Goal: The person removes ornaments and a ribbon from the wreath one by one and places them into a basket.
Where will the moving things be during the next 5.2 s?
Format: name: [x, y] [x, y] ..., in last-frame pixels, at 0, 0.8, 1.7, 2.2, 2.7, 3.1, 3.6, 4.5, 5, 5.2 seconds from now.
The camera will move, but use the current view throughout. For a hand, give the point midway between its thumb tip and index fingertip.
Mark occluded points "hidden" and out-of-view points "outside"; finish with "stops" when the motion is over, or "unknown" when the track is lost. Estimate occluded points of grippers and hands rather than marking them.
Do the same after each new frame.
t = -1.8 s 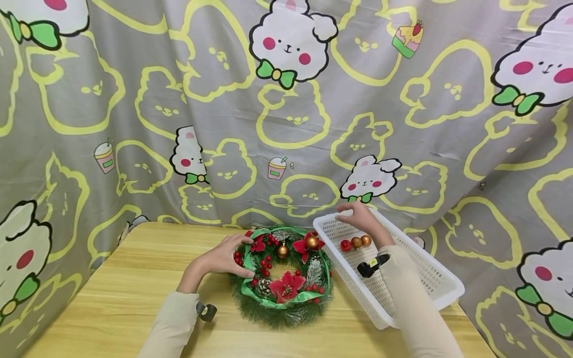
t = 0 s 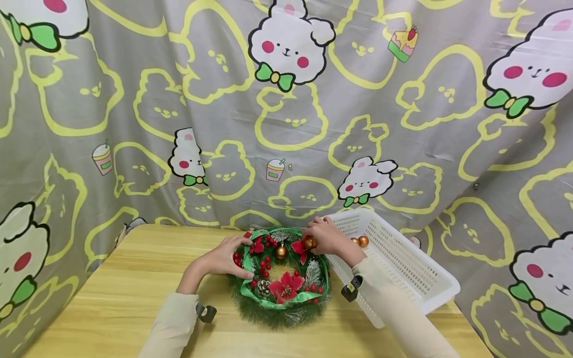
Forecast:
gold ball ornament: [310, 242] [307, 241] [302, 237] [302, 233] [306, 229] [316, 222] [332, 218] [341, 218] [338, 225] [337, 229]
right hand: [308, 248] [307, 247] [300, 240] [301, 237] [304, 232] [315, 224] [331, 219] [341, 221] [337, 227] [336, 230]

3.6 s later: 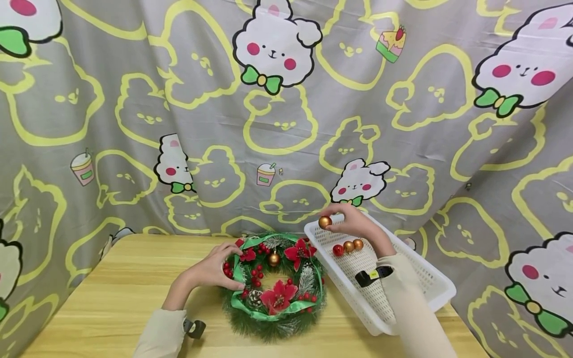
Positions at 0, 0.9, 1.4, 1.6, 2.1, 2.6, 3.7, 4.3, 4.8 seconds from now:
gold ball ornament: [325, 222] [335, 222] [332, 229] [330, 232] [329, 238] [330, 241] [332, 247] stops
right hand: [323, 224] [334, 224] [330, 231] [329, 234] [328, 241] [328, 243] [330, 250] stops

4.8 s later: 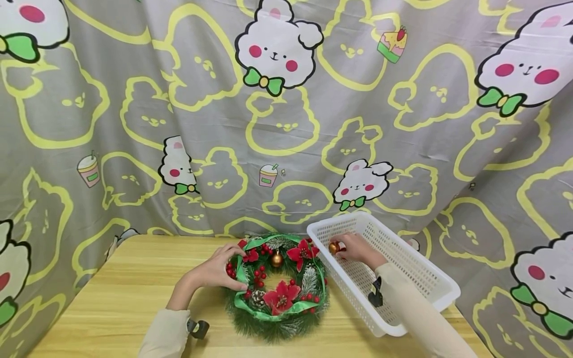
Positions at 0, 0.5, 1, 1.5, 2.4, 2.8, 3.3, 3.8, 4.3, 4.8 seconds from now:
right hand: [334, 250] [334, 250] [335, 249] [336, 246] [315, 222] [290, 224] [277, 243] [274, 257] [272, 260] [275, 262]

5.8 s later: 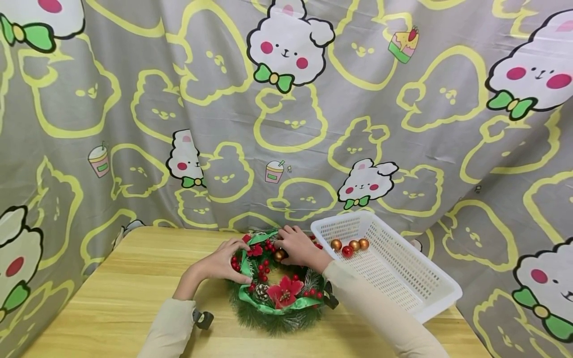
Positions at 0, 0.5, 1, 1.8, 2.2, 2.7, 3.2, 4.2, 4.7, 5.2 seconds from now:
gold ball ornament: [279, 255] [280, 250] [281, 248] [284, 239] [286, 238] [284, 233] [286, 232] [319, 220] [339, 221] [347, 227]
right hand: [278, 257] [279, 254] [280, 252] [282, 243] [285, 241] [284, 237] [286, 237] [321, 223] [343, 225] [350, 230]

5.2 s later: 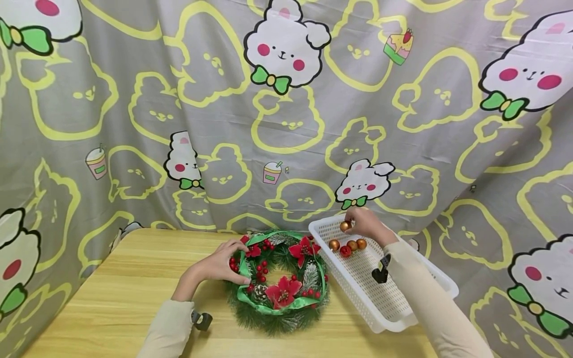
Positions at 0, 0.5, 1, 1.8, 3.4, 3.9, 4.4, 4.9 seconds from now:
gold ball ornament: [345, 227] [342, 230] [342, 235] [342, 239] [343, 241] stops
right hand: [348, 230] [344, 233] [344, 237] [344, 242] stops

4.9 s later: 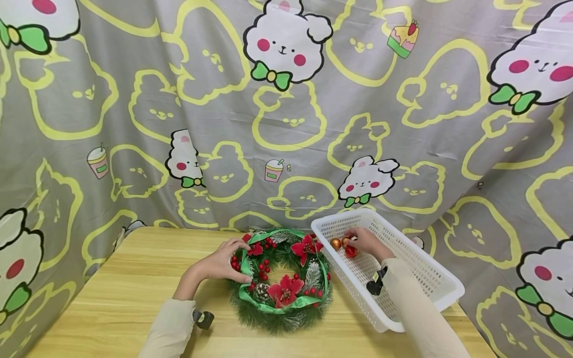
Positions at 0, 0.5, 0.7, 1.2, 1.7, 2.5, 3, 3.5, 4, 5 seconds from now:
green satin ribbon: [261, 237] [261, 237] [261, 237] [261, 237] [261, 237] [261, 237] [261, 236] [262, 236] [265, 236] [274, 249]
right hand: [346, 240] [347, 236] [347, 232] [340, 220] [315, 212] [279, 226] [277, 231] [279, 233] [286, 225] [308, 216]

